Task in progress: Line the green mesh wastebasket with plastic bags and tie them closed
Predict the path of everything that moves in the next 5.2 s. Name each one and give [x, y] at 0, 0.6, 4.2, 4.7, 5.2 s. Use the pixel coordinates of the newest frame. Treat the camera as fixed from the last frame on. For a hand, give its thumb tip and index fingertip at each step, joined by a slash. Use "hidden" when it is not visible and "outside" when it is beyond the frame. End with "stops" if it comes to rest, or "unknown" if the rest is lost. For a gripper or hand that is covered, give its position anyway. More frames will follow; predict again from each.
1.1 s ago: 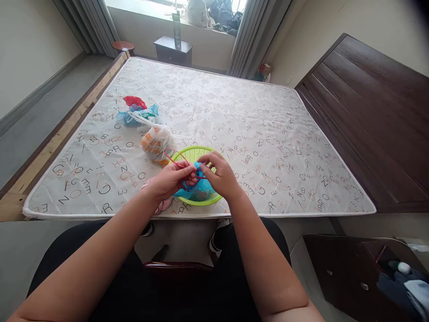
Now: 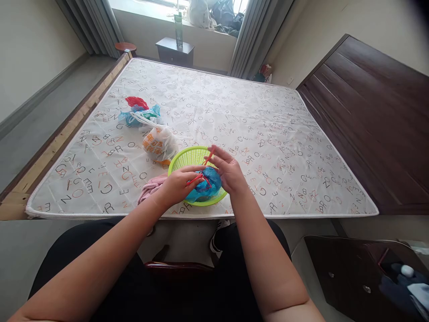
green mesh wastebasket: [198, 176] [198, 176] [202, 174] [202, 174] [221, 178]
blue plastic bag with red drawstring: [203, 184] [206, 180] [118, 166] stops
pink towel: [151, 190] [151, 190] [146, 143] [199, 173] [212, 162]
left hand: [202, 180]/[205, 182] [201, 177]/[202, 183] [149, 148]/[137, 141] [195, 185]/[197, 167] [203, 179]/[202, 168]
right hand: [214, 156]/[214, 146] [246, 149]/[246, 143] [219, 162]/[216, 161] [194, 173]/[193, 160] [209, 172]/[216, 160]

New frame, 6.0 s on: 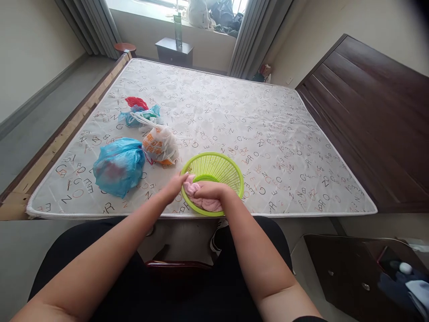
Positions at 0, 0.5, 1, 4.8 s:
green mesh wastebasket: [212, 182] [214, 183] [211, 188] [222, 198]
pink towel: [201, 195] [198, 178] [196, 195] [204, 194]
left hand: [190, 172]/[192, 168] [198, 189]/[191, 178] [176, 172]/[179, 170] [197, 201]/[202, 184]
right hand: [194, 196]/[192, 195] [198, 176]/[202, 168] [189, 193]/[187, 189] [202, 180]/[202, 179]

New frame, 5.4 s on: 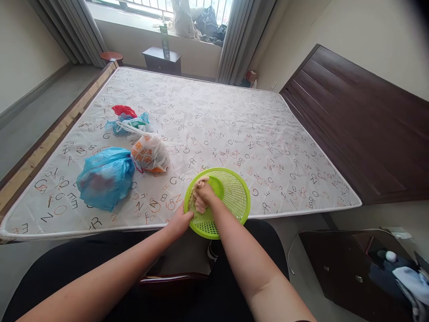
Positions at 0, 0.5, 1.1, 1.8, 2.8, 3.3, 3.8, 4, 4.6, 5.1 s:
green mesh wastebasket: [217, 202] [210, 197] [202, 188] stops
pink towel: [200, 197] [199, 204] [195, 169] [145, 168] [156, 200] stops
left hand: [194, 213]/[198, 200] [188, 191]/[191, 185] [178, 181]/[167, 166] [144, 166]/[136, 155] [158, 172]/[154, 166] [162, 178]/[161, 176] [153, 168]/[151, 176] [152, 170]/[149, 168] [153, 165]/[152, 157] [163, 185]/[167, 190]
right hand: [195, 190]/[196, 188] [191, 197]/[191, 193] [205, 163]/[201, 160] [179, 168]/[177, 163] [188, 170]/[185, 168] [186, 171]/[183, 169] [187, 172]/[184, 170] [188, 173]/[185, 170] [188, 172]/[185, 170] [180, 163]/[184, 156]

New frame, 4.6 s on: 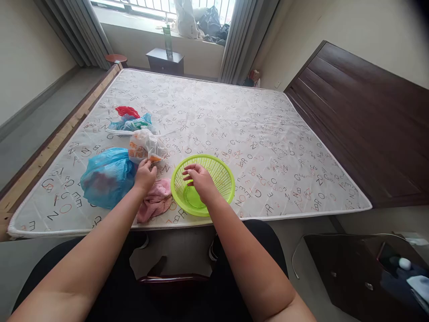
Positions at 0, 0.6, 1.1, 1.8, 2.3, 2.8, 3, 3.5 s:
white plastic bag with orange print: [147, 148] hidden [133, 178] [107, 174] [124, 192] [119, 198] [139, 170] [147, 170]
black cloth: hidden hidden hidden hidden hidden [156, 206] [161, 190] [149, 193]
left hand: [154, 164]/[153, 157] [163, 185]/[167, 190] [139, 159]/[142, 153] [146, 168]/[141, 166] [108, 144]/[108, 139] [151, 166]/[150, 160] [108, 143]/[108, 149] [109, 154]/[101, 142]
right hand: [188, 172]/[186, 170] [180, 163]/[184, 156] [192, 167]/[192, 163] [178, 163]/[181, 151] [177, 167]/[172, 164] [184, 160]/[180, 161] [216, 144]/[216, 145] [201, 149]/[203, 148]

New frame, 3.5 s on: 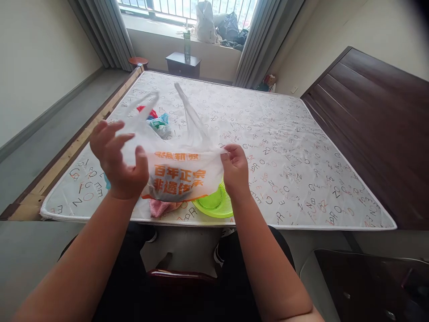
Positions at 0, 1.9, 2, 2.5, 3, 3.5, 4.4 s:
white plastic bag with orange print: [178, 167] [177, 186] [173, 189] [173, 195] [169, 189] [198, 149] [203, 153]
black cloth: [171, 189] hidden hidden hidden [127, 152] [105, 139] [170, 164]
right hand: [223, 151]/[223, 150] [193, 167]/[197, 162] [189, 171]/[191, 165] [186, 173]/[188, 164] [199, 165]/[198, 171] [241, 150]/[238, 153] [206, 162]/[205, 161]

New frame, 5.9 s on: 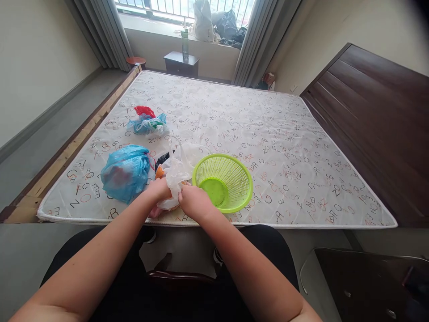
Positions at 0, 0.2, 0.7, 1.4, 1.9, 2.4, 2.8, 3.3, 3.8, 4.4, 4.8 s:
blue plastic bag with red drawstring: [125, 173] [125, 173] [125, 173] [125, 170] [132, 142] [135, 188] [151, 180] [154, 181] [153, 177] [157, 179] [162, 179]
white plastic bag with orange print: [177, 175] [176, 177] [178, 184] [171, 186] [172, 209] stops
left hand: [177, 178]/[173, 181] [168, 166]/[170, 161] [180, 196]/[181, 183] [144, 172]/[135, 163] [115, 147]/[113, 150] [148, 154]/[146, 158] [143, 155]/[146, 147] [164, 162]/[167, 160] [125, 148]/[119, 138] [160, 160]/[161, 153] [111, 145]/[108, 140]
right hand: [180, 193]/[182, 197] [180, 196]/[182, 197] [178, 204]/[177, 202] [170, 201]/[175, 202] [171, 187]/[170, 191] [183, 180]/[173, 170] [193, 163]/[190, 167] [197, 163]/[197, 161] [204, 163]/[202, 160] [209, 157]/[208, 161] [221, 156]/[215, 157]

